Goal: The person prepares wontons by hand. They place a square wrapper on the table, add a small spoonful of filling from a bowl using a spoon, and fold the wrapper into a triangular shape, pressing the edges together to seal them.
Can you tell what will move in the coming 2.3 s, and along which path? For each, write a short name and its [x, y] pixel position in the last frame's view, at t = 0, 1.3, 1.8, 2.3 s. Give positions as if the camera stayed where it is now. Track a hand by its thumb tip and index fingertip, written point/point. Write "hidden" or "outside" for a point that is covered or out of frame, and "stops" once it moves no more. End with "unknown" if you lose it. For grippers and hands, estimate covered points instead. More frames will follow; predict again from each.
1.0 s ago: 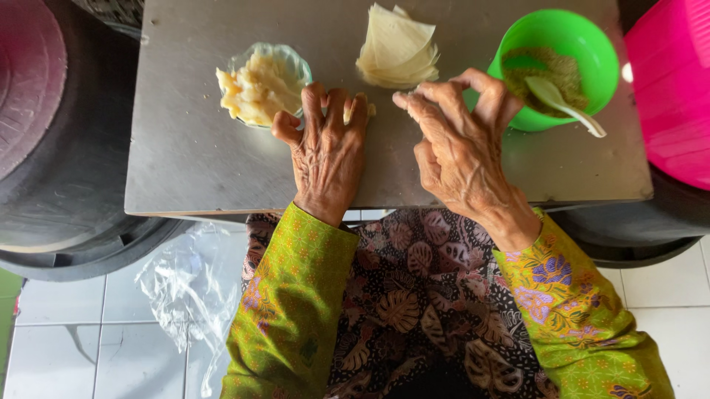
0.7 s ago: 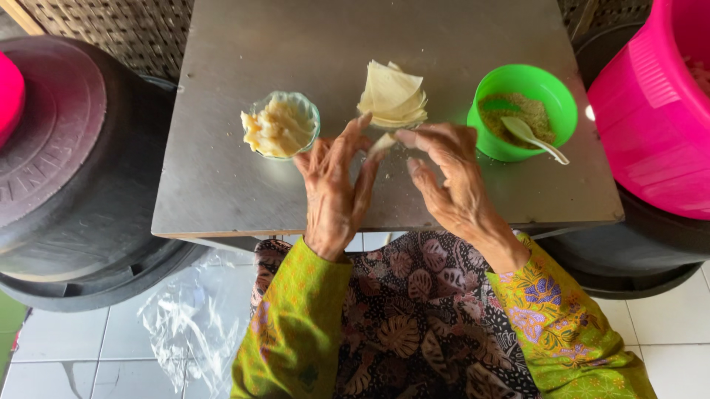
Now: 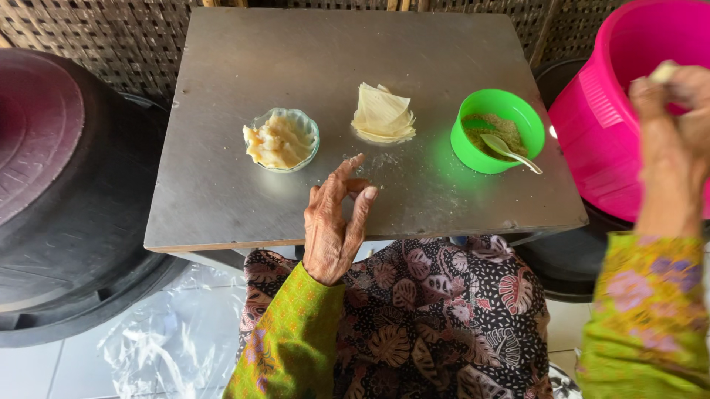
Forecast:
flat pale wonton wrapper: [380, 109] [394, 104] [377, 190] [385, 203]
left hand: [371, 189]/[357, 156] [354, 191]/[341, 166] [371, 218]/[367, 204] [370, 218]/[369, 201]
right hand: [626, 86]/[645, 76] [412, 105]/[412, 103] [393, 216]/[389, 202] [322, 168]/[306, 155]

